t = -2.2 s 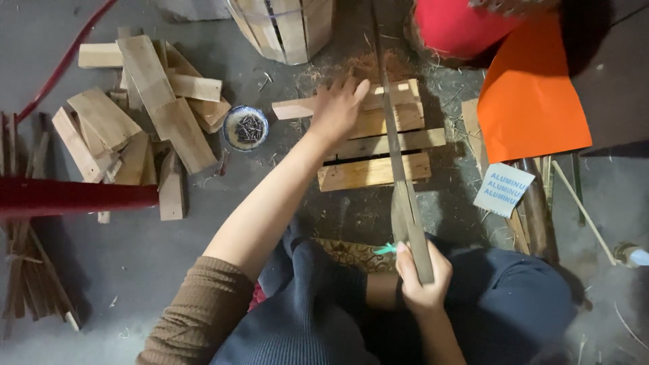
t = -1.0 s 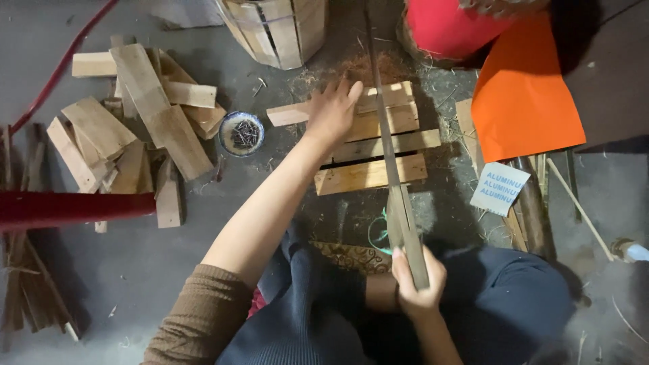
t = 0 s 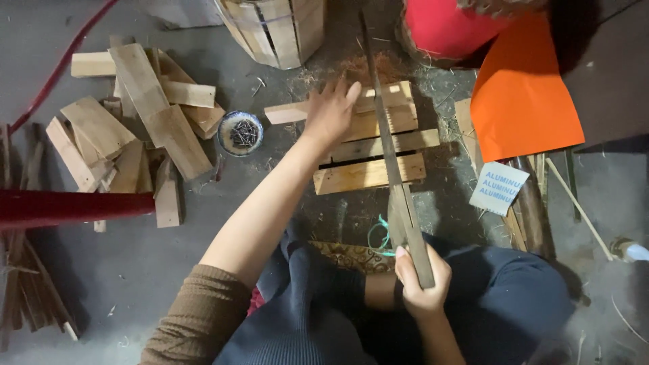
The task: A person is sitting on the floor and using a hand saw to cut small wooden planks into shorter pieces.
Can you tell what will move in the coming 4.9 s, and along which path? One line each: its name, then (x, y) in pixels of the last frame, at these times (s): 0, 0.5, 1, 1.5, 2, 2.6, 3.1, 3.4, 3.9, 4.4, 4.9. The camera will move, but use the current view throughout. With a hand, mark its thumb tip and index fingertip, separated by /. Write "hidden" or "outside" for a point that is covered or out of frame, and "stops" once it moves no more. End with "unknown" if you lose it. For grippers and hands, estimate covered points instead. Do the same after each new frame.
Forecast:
hand saw with wooden handle: (391, 164) (388, 171) (391, 177) (389, 172) (383, 142) (390, 169) (385, 153) (385, 153) (385, 154) (389, 157) (391, 147)
left hand: (346, 103)/(351, 87) (346, 105)/(349, 90) (345, 107)/(349, 88) (345, 103)/(347, 87) (347, 102)/(349, 86) (344, 101)/(346, 85) (343, 101)/(346, 86) (342, 101)/(346, 85) (343, 103)/(347, 86) (351, 99)/(352, 89) (356, 115)/(356, 65)
right hand: (401, 257)/(399, 256) (396, 266)/(395, 264) (400, 270)/(400, 268) (400, 264)/(400, 265) (392, 236)/(391, 237) (401, 265)/(401, 262) (392, 244)/(393, 247) (384, 254)/(388, 244) (396, 243)/(395, 242) (403, 249)/(400, 242) (405, 237)/(401, 245)

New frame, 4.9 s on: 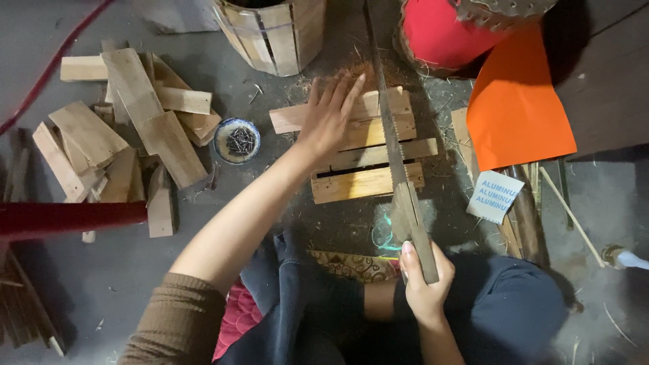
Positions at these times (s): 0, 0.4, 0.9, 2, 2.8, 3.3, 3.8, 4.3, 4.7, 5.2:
hand saw with wooden handle: (396, 157) (396, 156) (414, 152) (389, 184) (392, 191) (393, 179) (389, 170) (390, 175) (385, 154) (386, 153)
left hand: (359, 123)/(360, 74) (358, 125)/(357, 83) (357, 121)/(355, 88) (362, 118)/(347, 87) (362, 119)/(346, 92) stops
right hand: (408, 249)/(404, 256) (410, 244)/(406, 251) (421, 245)/(418, 252) (390, 278)/(395, 284) (397, 284)/(400, 275) (400, 274)/(400, 269) (395, 259)/(397, 253) (395, 268)/(400, 261) (387, 241)/(391, 260) (386, 243)/(392, 263)

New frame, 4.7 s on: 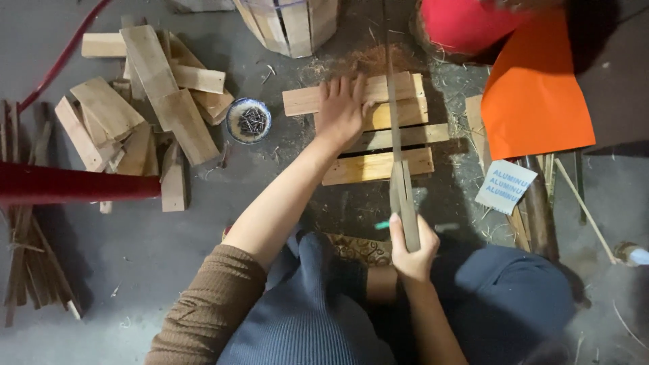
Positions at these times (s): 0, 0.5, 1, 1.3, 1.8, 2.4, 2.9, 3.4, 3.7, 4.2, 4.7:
hand saw with wooden handle: (396, 132) (397, 130) (395, 134) (400, 145) (402, 162) (397, 159) (395, 157) (395, 154) (396, 157) (397, 140) (397, 160)
right hand: (394, 220)/(397, 238) (394, 221)/(399, 241) (385, 224)/(391, 230) (392, 236)/(400, 241) (404, 249)/(406, 246) (395, 247)/(398, 238) (388, 245)/(393, 243) (390, 244)/(391, 245) (390, 248)/(396, 239) (393, 231)/(394, 234) (390, 251)/(393, 247)

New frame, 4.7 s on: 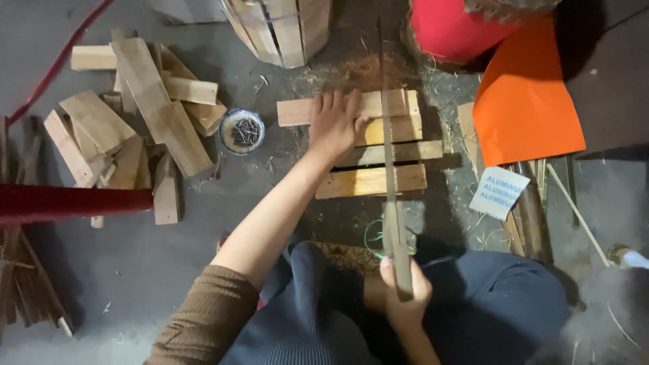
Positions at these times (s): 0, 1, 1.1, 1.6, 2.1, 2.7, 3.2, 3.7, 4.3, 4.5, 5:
hand saw with wooden handle: (390, 172) (425, 172) (416, 176) (421, 184) (408, 185) (407, 190) (405, 188) (405, 188) (402, 180) (401, 178) (410, 176)
left hand: (368, 115)/(352, 86) (366, 111)/(351, 84) (367, 111)/(351, 85) (360, 111)/(351, 89) (359, 107)/(345, 94) (352, 103)/(348, 97) (361, 100)/(351, 90) (360, 111)/(354, 92) (359, 94)/(354, 88) stops
right hand: (385, 264)/(389, 260) (426, 292)/(425, 293) (420, 295)/(419, 297) (425, 301)/(423, 304) (421, 302)/(419, 306) (422, 302)/(421, 307) (420, 296)/(418, 302) (420, 295)/(416, 296) (416, 282)/(416, 272) (413, 278)/(415, 268) (424, 283)/(418, 282)

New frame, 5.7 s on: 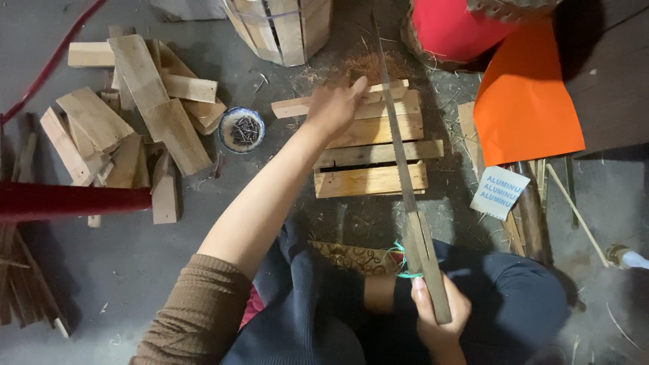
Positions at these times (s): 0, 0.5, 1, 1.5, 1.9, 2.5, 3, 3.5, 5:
hand saw with wooden handle: (405, 180) (407, 183) (408, 189) (407, 188) (408, 180) (410, 185) (418, 194) (417, 190) (421, 189)
blue and white bowl of nails: (241, 130) (241, 130) (241, 130) (241, 130) (241, 130) (241, 130) (241, 130) (241, 134) (291, 144)
left hand: (366, 97)/(355, 92) (363, 95)/(358, 88) (361, 95)/(358, 89) (356, 96)/(357, 86) (364, 92)/(359, 92) (366, 100)/(360, 92) (330, 135)/(331, 109) (261, 150)/(233, 119) (203, 138)/(161, 121)
right hand: (419, 285)/(418, 274) (421, 285)/(422, 274) (422, 292)/(423, 287) (421, 289)/(423, 281) (420, 288)/(431, 274) (421, 290)/(429, 272) (432, 299)/(432, 290) (433, 295)/(432, 285) (438, 293)/(436, 288)

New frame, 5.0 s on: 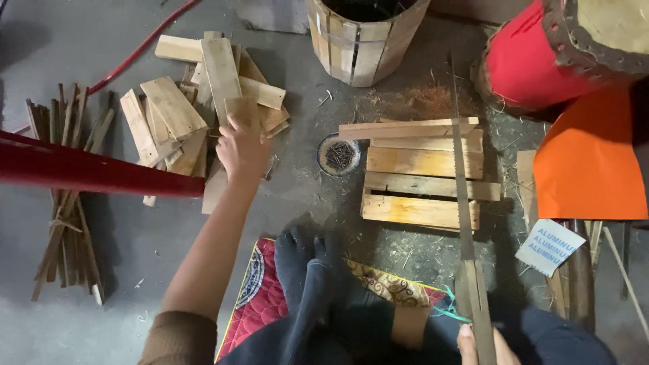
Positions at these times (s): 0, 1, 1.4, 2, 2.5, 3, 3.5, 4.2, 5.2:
short tan wooden plank: (244, 130) (227, 82) (243, 76) (287, 55) stops
long pale wooden plank: (221, 73) (214, 74) (228, 70) (248, 49) stops
long grey-brown wooden plank: (205, 75) hidden hidden (233, 81) (236, 85) (229, 73) (277, 66) stops
cream wooden plank: (182, 49) (182, 49) (182, 49) (182, 49) (182, 49) (182, 49) (182, 49) (186, 61) (182, 64)
narrow pale plank with a nail hole: (261, 92) (261, 92) (261, 92) (261, 92) (261, 92) (261, 92) (251, 88) (246, 96) (243, 98)
left hand: (261, 138)/(229, 117) (242, 85)/(194, 61) (253, 82)/(202, 62) (248, 98)/(206, 79) (246, 89)/(232, 95) (233, 66)/(216, 73) (255, 61)/(245, 77) (265, 94)/(248, 85) (273, 124)/(258, 103)
right hand: (468, 335)/(465, 329) (473, 339)/(476, 327) (474, 341)/(477, 325) (473, 338)/(473, 325) (470, 336)/(477, 324) (471, 338)/(477, 325) (469, 340)/(475, 325) (468, 341)/(473, 329) (463, 340)/(468, 328)

